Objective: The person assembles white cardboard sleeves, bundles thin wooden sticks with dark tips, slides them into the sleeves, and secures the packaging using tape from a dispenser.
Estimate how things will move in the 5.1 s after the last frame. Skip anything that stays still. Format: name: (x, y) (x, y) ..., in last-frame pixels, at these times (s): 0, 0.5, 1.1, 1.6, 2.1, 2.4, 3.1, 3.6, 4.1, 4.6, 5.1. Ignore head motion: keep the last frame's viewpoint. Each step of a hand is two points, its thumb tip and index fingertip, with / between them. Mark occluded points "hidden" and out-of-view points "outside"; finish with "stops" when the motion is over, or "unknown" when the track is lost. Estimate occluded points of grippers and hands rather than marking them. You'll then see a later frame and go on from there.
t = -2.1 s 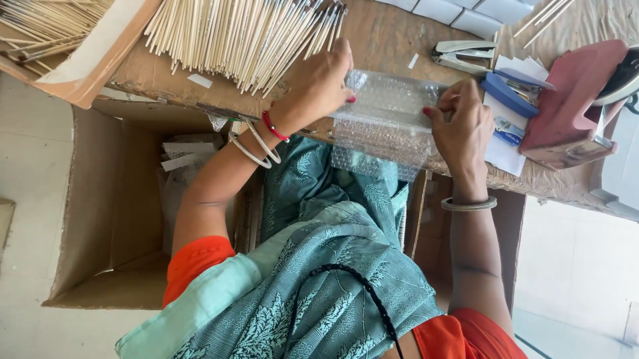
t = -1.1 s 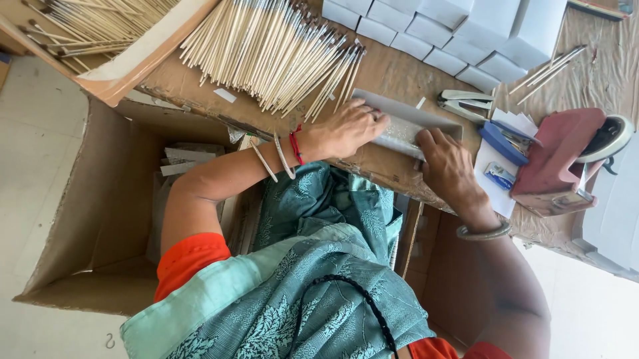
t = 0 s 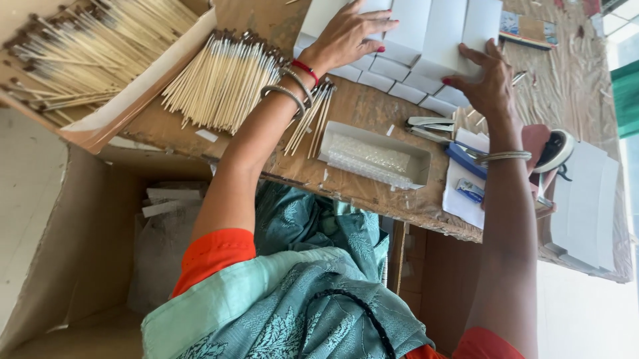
white paper sheet: (462, 191) (462, 191) (462, 191) (454, 190) (474, 179) (480, 189) (362, 147) (362, 148) (387, 151) (379, 149) (277, 201)
small blue staple box: (470, 190) (470, 190) (470, 190) (461, 190) hidden hidden hidden hidden (463, 181) (358, 159) (293, 204)
stack of white cardboard boxes: (407, 45) (393, 82) stops
left hand: (383, 47)/(394, 20) (325, 108)/(322, 110) (280, 110)/(282, 105) (408, 187)/(410, 180) (448, 204)/(446, 196) (470, 199)/(478, 180) (334, 125)/(328, 115) (338, 107)/(338, 107) (356, 143)/(354, 144) (360, 143)/(357, 138) (249, 106)/(232, 85)
right hand: (443, 83)/(464, 46) (363, 181)/(363, 157) outside (448, 198)/(453, 197) (503, 183)/(499, 187) (499, 185)/(492, 183) (403, 142)/(425, 138) (388, 154)/(391, 150) (459, 188)/(463, 174) (380, 164)/(382, 139) (334, 227)/(333, 222)

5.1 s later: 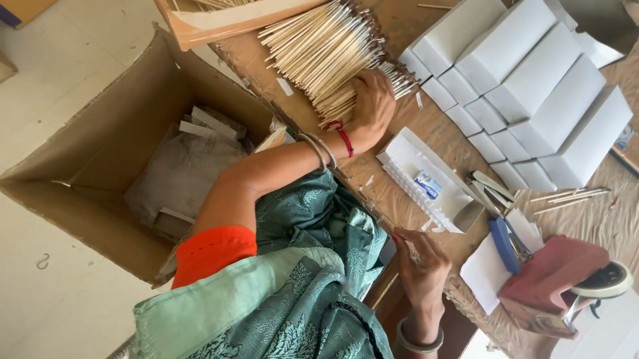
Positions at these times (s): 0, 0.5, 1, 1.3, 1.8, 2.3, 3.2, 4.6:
bundle of dark-tipped wooden sticks: (364, 92) (404, 55) (412, 255) (378, 273) (375, 274) (386, 265) (395, 270) (391, 266)
bundle of dark-tipped wooden sticks: hidden hidden hidden hidden hidden (367, 243) (358, 227) (356, 231)
left hand: (374, 88)/(374, 63) (395, 76)/(397, 45) (398, 285)/(405, 260) (389, 244)/(388, 237) (378, 243)/(392, 253) (369, 239)/(372, 240) (372, 222)/(372, 234) (377, 231)/(369, 238)
right hand: (398, 237)/(400, 232) (424, 262)/(426, 257) (389, 265)/(389, 236) (365, 276)/(368, 257) (347, 283)/(350, 266) (355, 269)/(365, 255) (362, 270)/(362, 264) (362, 269)/(360, 264)

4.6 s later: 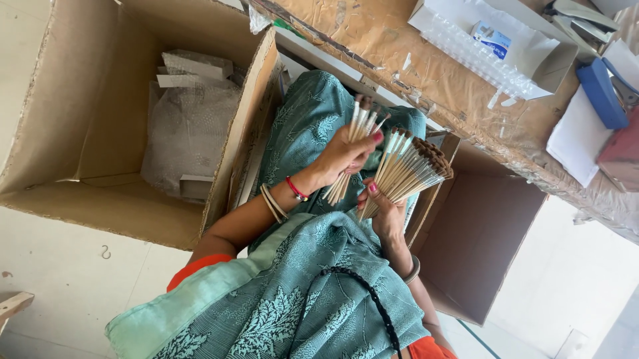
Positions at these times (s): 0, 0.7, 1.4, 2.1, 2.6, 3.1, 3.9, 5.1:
left hand: (377, 137)/(370, 148) (366, 128)/(370, 139) (376, 141)/(372, 151) (388, 155)/(382, 148) (380, 144)/(378, 128) (378, 144)/(378, 138) (378, 143)/(375, 134) (383, 148)/(379, 137)

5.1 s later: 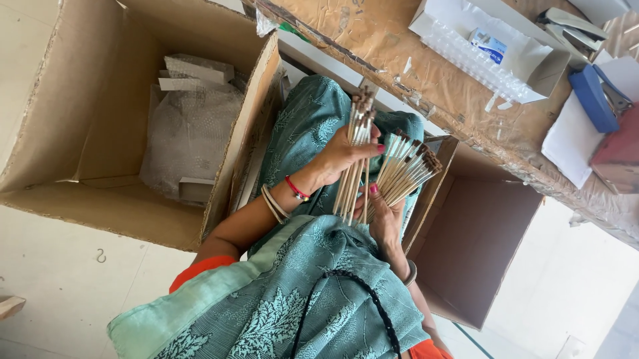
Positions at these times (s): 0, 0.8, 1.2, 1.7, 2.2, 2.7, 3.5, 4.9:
small blue staple box: (487, 45) (487, 45) (487, 45) (487, 45) (487, 45) (487, 45) (487, 45) outside
bundle of dark-tipped wooden sticks: (402, 175) (405, 184) (395, 186) (398, 180) (394, 181) (397, 184) outside hidden
bundle of dark-tipped wooden sticks: (355, 152) (358, 149) (357, 157) (353, 144) (355, 147) (350, 147) (312, 126) (491, 8)
left hand: (381, 152)/(378, 141) (384, 153)/(382, 145) (381, 164)/(382, 149) (376, 160)/(373, 150) (376, 161)/(373, 154) (374, 157)/(373, 139) (333, 120)/(325, 112) outside
right hand: (374, 188)/(368, 184) (378, 190)/(366, 189) (370, 197)/(366, 188) (371, 195)/(359, 191) (372, 193)/(360, 194) (374, 196)/(360, 201) outside (491, 30)/outside

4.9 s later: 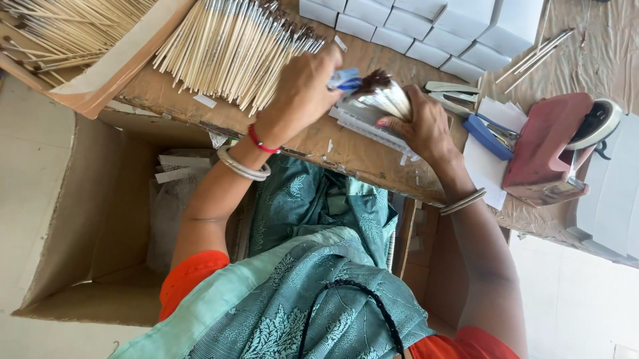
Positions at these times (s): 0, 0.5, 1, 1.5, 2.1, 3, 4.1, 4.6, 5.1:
small blue staple box: (344, 80) (409, 167) (446, 172) stops
bundle of dark-tipped wooden sticks: (387, 100) (389, 117) stops
bundle of dark-tipped wooden sticks: hidden hidden hidden (279, 67) (263, 49) (270, 28) (321, 48) (359, 224) (338, 272)
left hand: (344, 85)/(336, 69) (404, 172)/(407, 149) (412, 136)/(414, 108) (282, 73)/(266, 47) (274, 61)/(255, 44) (282, 44)/(264, 15) (309, 86)/(302, 85) (366, 269)/(361, 239) (357, 264)/(387, 241)
right hand: (388, 117)/(400, 94) outside (481, 261)/(479, 263) (351, 200)/(352, 199) (359, 211)/(362, 207) (365, 211)/(366, 209) (360, 211)/(360, 208) (340, 241)/(341, 225) (343, 255)/(346, 230)

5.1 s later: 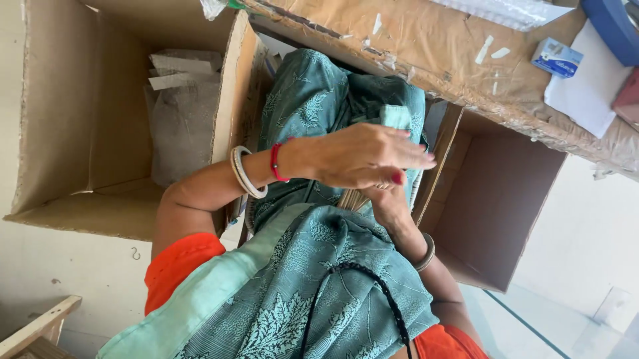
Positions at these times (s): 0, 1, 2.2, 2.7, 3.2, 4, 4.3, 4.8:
bundle of dark-tipped wooden sticks: (357, 195) (394, 149) (397, 151) (396, 149) (396, 151) (397, 146) (397, 149) (396, 153)
small bunch of dark-tipped wooden sticks: hidden (330, 133) (329, 127) (344, 129) (352, 124) (340, 124) (335, 130) (346, 123)
left hand: (394, 192)/(431, 162) (347, 119)/(355, 127) (345, 107)/(354, 120) (366, 120)/(369, 122) (375, 129)/(375, 131) (358, 123)/(358, 133) (358, 125)/(360, 128) (367, 131)/(365, 136)
right hand: (366, 176)/(370, 146) (362, 166)/(366, 149) (366, 163)/(363, 157) (365, 163)/(361, 157) (363, 164)/(360, 155) (362, 172)/(355, 167) stops

